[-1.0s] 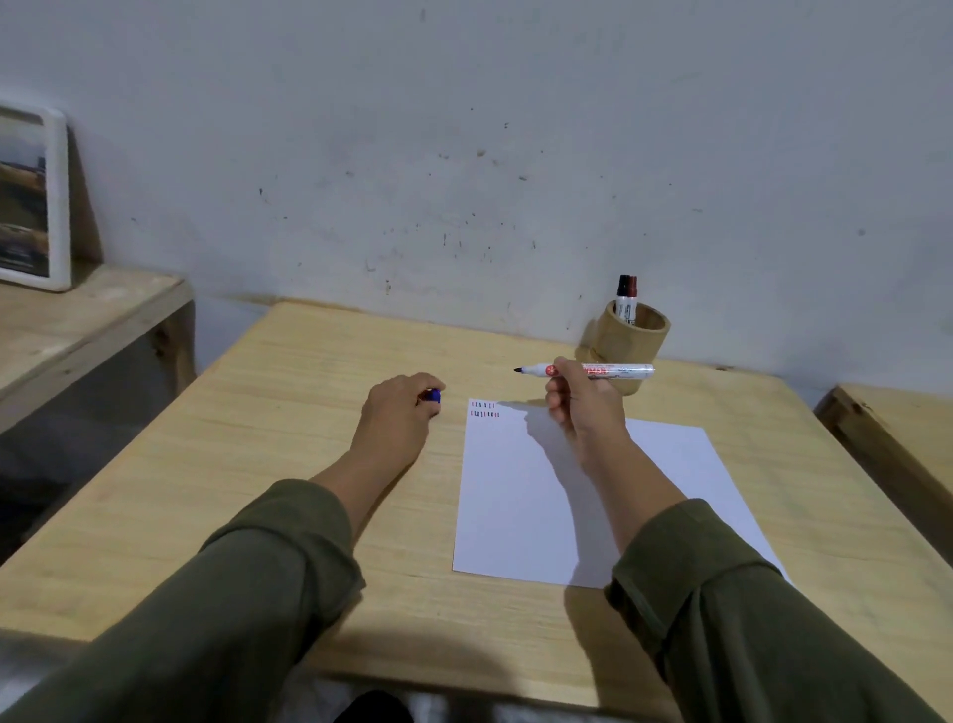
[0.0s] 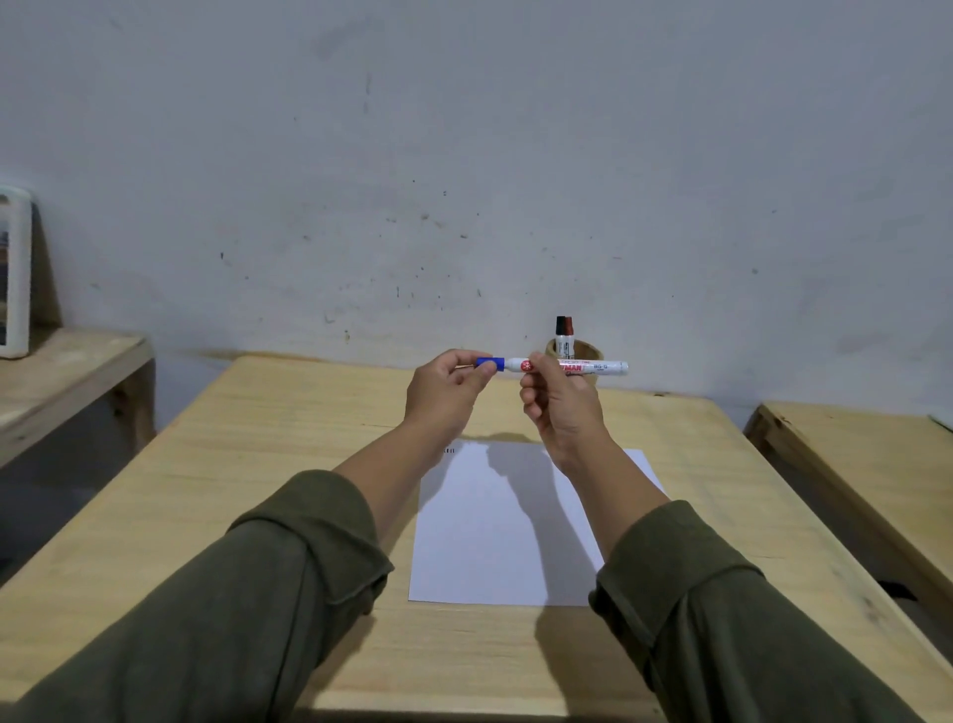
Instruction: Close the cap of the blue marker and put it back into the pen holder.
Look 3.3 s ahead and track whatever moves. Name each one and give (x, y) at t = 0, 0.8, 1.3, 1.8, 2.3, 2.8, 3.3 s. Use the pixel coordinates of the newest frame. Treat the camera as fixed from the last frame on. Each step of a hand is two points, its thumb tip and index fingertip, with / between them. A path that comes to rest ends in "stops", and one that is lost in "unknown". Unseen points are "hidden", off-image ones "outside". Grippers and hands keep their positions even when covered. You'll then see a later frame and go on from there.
blue marker with white barrel: (563, 367) (532, 348) (558, 328) (616, 306) (591, 335) (588, 341) (584, 349)
blue marker cap: (490, 364) (470, 337) (533, 288) (641, 262) (601, 302) (592, 316) (593, 329)
left hand: (495, 360)/(495, 358) (467, 334)/(475, 334) (528, 281)/(536, 279) (581, 373)/(535, 331) (586, 370)/(561, 338) stops
right hand: (529, 355)/(525, 366) (508, 350)/(514, 379) (557, 334)/(561, 337) (609, 304)/(613, 317) (583, 325)/(587, 345) (578, 339)/(580, 341) (577, 338)/(581, 345)

